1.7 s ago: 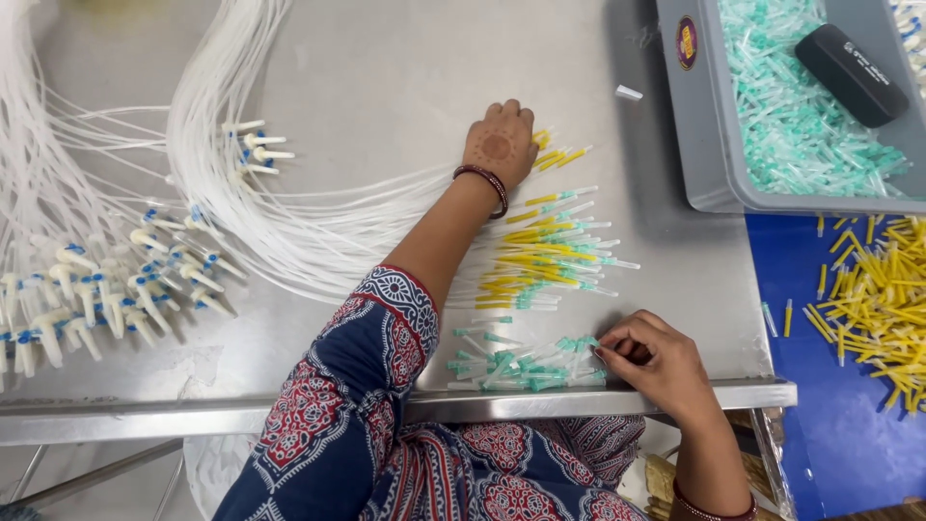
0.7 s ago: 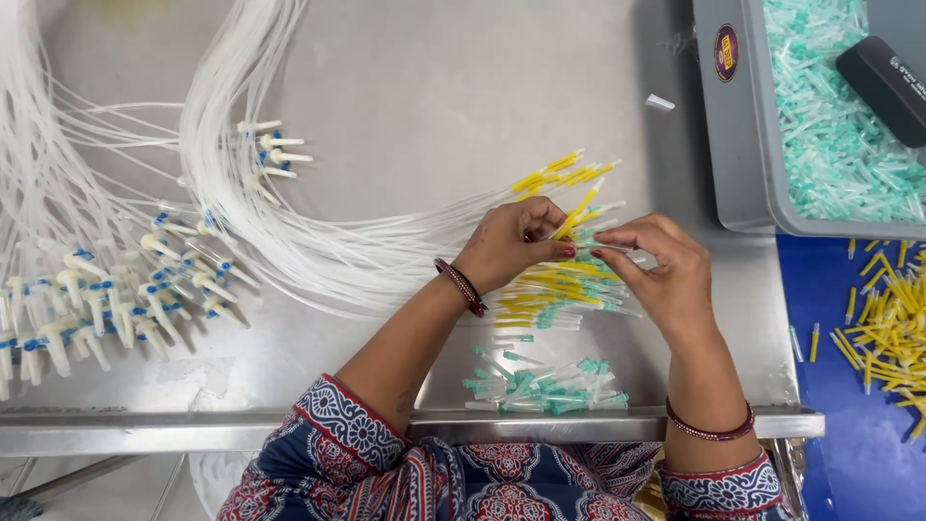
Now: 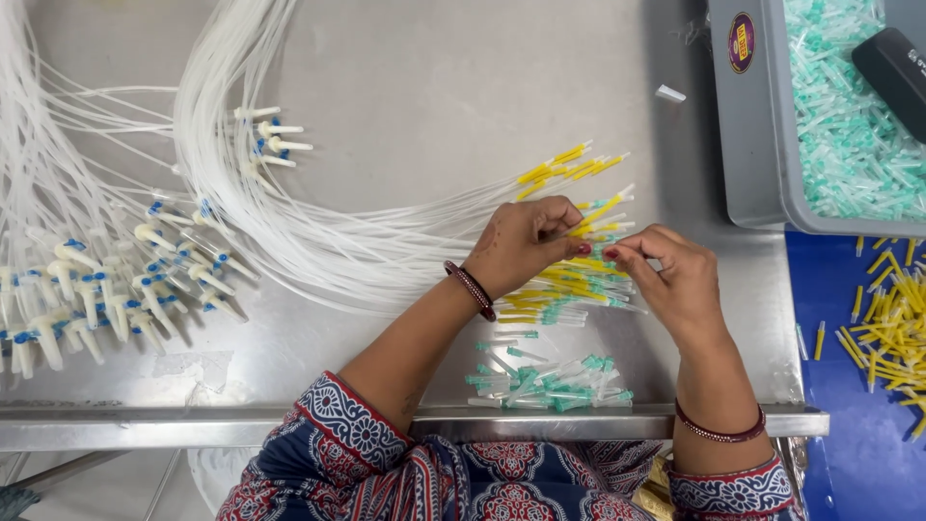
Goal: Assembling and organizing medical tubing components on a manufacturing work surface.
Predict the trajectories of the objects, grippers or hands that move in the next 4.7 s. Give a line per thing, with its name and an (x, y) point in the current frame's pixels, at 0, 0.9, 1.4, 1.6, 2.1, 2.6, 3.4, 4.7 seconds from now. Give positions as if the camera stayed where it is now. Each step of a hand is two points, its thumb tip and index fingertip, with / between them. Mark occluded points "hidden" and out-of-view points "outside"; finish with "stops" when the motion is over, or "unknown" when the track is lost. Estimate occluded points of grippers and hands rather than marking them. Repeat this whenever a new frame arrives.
teal needle hub with clear cap: hidden (604, 325) (632, 252) (635, 251) (626, 254) hidden hidden hidden
teal needle hub with clear cap: hidden hidden hidden hidden hidden (605, 376) (654, 247) (637, 251)
left hand: (587, 251)/(571, 238) (590, 250)/(576, 245) (596, 256)/(578, 252) (590, 250)/(583, 247) (596, 258)/(584, 245) (594, 254)/(577, 248) (603, 254)/(591, 246) (608, 256)/(593, 248)
right hand: (616, 254)/(614, 246) (608, 344)/(598, 320) (629, 255)/(632, 243) (632, 253)/(635, 241) (627, 253)/(631, 247) (599, 390)/(589, 368) (653, 250)/(657, 234) (661, 248)/(650, 258)

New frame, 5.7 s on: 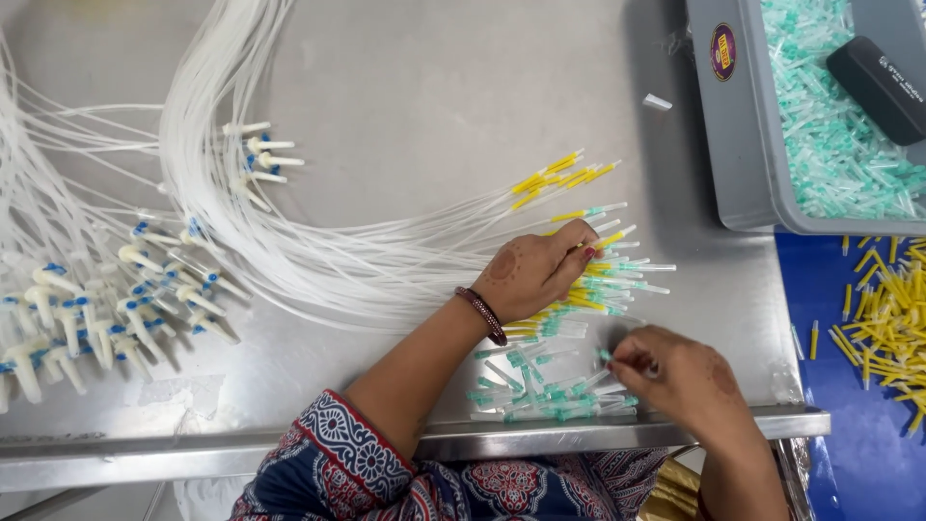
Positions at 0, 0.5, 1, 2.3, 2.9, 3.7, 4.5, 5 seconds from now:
bunch of clear tubes with yellow tips: (297, 256) (294, 265) (295, 265) (439, 264) (489, 253) (468, 270) (474, 261) (471, 260)
teal needle hub with clear cap: (615, 360) (627, 259) (626, 264) (614, 280) (620, 272) hidden hidden hidden
left hand: (585, 251)/(586, 249) (589, 265)/(587, 262) (577, 270)/(581, 263) (567, 294)/(582, 281) (567, 292)/(568, 283) (575, 292)/(574, 284) (567, 279)/(559, 275) (566, 278)/(561, 263)
right hand: (610, 373)/(623, 365) (629, 273)/(638, 253) (630, 272)/(636, 255) (624, 289)/(622, 281) (661, 287)/(662, 270) (827, 408)/(701, 346) (806, 400)/(675, 340) (798, 405)/(677, 344)

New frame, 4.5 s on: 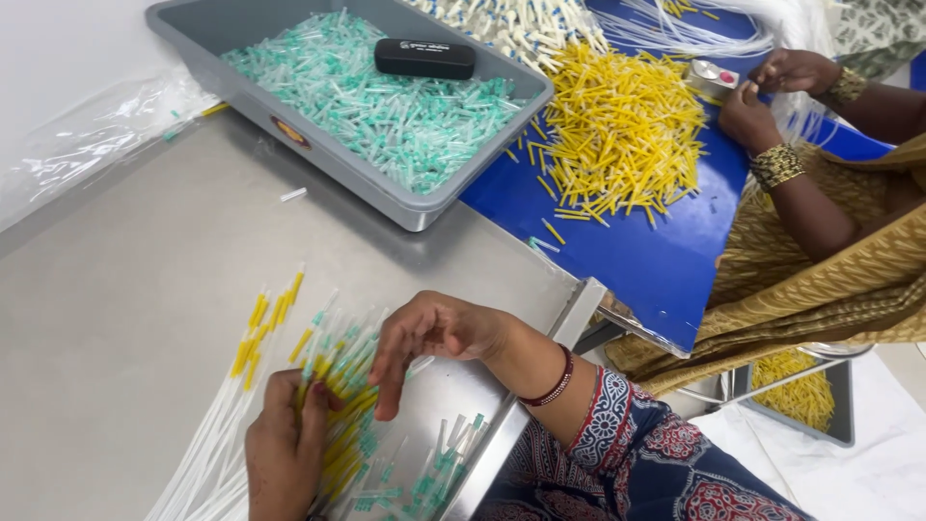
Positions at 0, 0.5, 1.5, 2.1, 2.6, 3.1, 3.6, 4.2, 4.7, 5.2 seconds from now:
bunch of clear tubes with yellow tips: (221, 470) (224, 469) (234, 458) (233, 458) (228, 461) (230, 463) (228, 463) (229, 464) (227, 451) (238, 437)
left hand: (319, 388)/(315, 388) (323, 384)/(311, 374) (338, 390)/(333, 377) (332, 386)/(322, 380) (335, 383)/(317, 379) (335, 384)/(316, 379) (331, 381)/(319, 380) (327, 378)/(320, 378) (328, 383)/(316, 381) (335, 387)/(323, 383)
right hand: (460, 347)/(383, 379) (461, 355)/(387, 381) (458, 347)/(394, 375) (454, 358)/(388, 383) (450, 358)/(387, 382) (449, 363)/(386, 386) (453, 364)/(390, 384) (423, 305)/(369, 329) (910, 185)/(915, 114) outside

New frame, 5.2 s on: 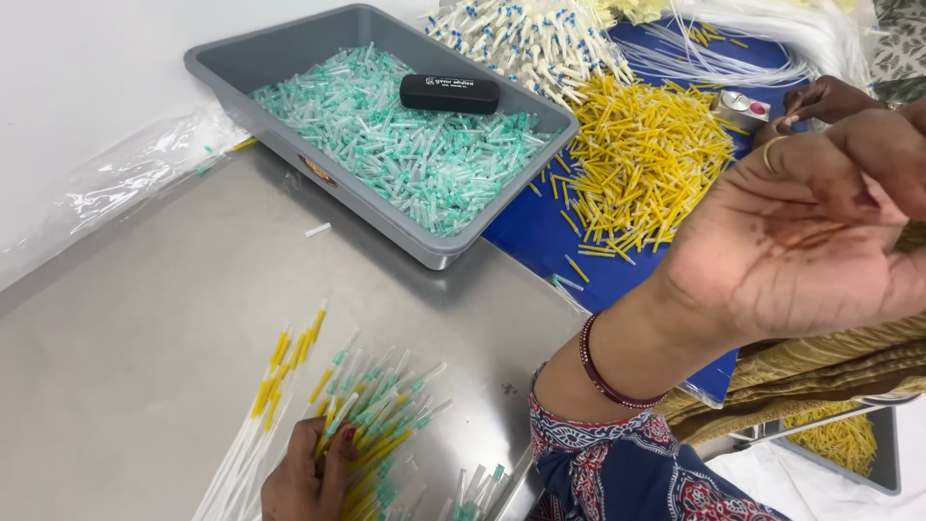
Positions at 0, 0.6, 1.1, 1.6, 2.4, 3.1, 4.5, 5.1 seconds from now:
bunch of clear tubes with yellow tips: (249, 489) (246, 497) (242, 516) outside outside outside outside outside
teal needle hub with clear cap: hidden hidden hidden hidden (458, 501) (395, 368) (380, 344) hidden
left hand: (347, 435)/(335, 430) (352, 436)/(337, 429) (350, 436)/(336, 426) (360, 432)/(340, 429) (345, 437)/(334, 418) (335, 417)/(327, 417) (329, 420)/(333, 415) (344, 421)/(335, 404)
right hand: outside outside/(909, 38) outside unknown

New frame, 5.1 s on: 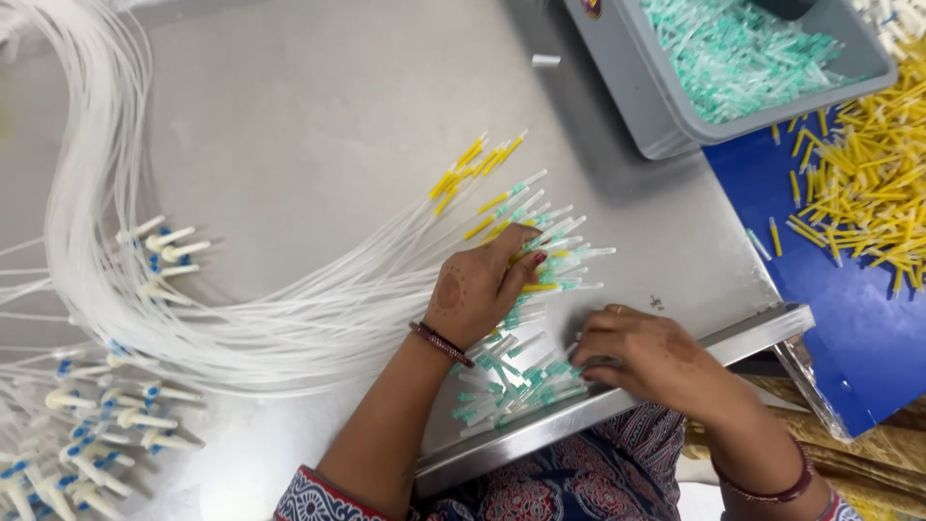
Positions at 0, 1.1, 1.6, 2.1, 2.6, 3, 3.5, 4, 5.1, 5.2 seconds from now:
bunch of clear tubes with yellow tips: (260, 336) (422, 269) (425, 263) (435, 257) (426, 264) (420, 262) stops
teal needle hub with clear cap: (582, 369) (611, 273) (687, 247) (616, 274) (647, 267) (624, 263) (597, 259) stops
left hand: (536, 256)/(532, 236) (533, 287)/(547, 270) (538, 293)/(550, 277) (540, 291)/(555, 276) (541, 288)/(551, 271) (536, 287)/(550, 267) (536, 282)/(551, 270) (536, 287)/(545, 280) (538, 278)/(540, 279) (538, 279)/(541, 278)
right hand: (587, 384)/(578, 362) (602, 285)/(604, 268) (656, 261)/(663, 236) (602, 287)/(602, 268) (633, 287)/(640, 259) outside (596, 269)/(591, 256) (580, 280)/(576, 266) (587, 274)/(585, 260) (591, 271)/(587, 255)

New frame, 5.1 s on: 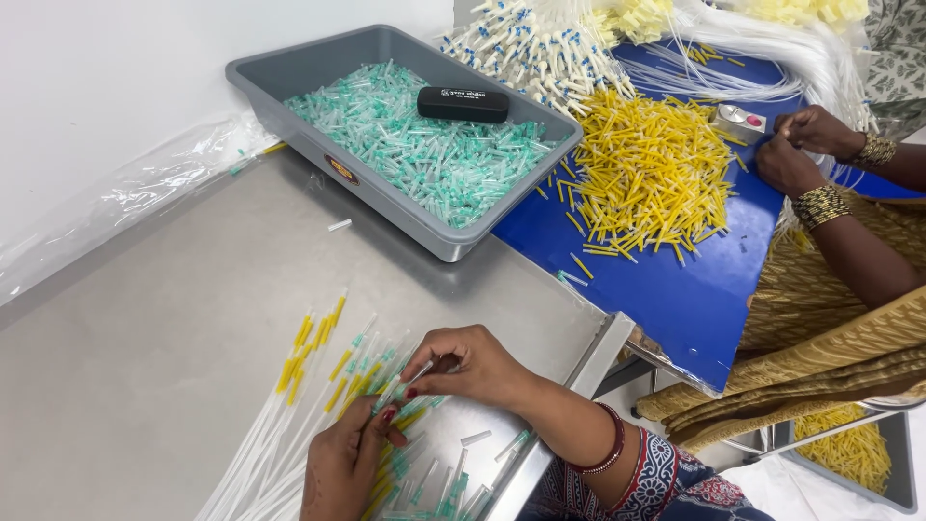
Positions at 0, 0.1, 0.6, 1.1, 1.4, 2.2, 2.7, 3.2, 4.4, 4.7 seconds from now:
bunch of clear tubes with yellow tips: (269, 473) (269, 474) (268, 473) (266, 475) (258, 486) outside outside outside outside outside
teal needle hub with clear cap: hidden hidden hidden hidden hidden hidden (429, 454) (417, 418) hidden hidden
left hand: (388, 413)/(394, 410) (388, 413)/(395, 408) (388, 413)/(393, 407) (381, 411)/(384, 399) (374, 408)/(377, 397) (340, 400)/(300, 342) (297, 392)/(299, 365) (298, 409)/(288, 402) (335, 408)/(327, 391) (246, 398)/(243, 390)
right hand: (415, 392)/(407, 380) (417, 386)/(408, 375) (410, 396)/(400, 384) (401, 395)/(405, 389) (394, 390)/(397, 385) (456, 398)/(438, 388) (435, 450)/(419, 447) (430, 431)/(405, 420) (378, 391)/(367, 371) (406, 457)/(392, 450)

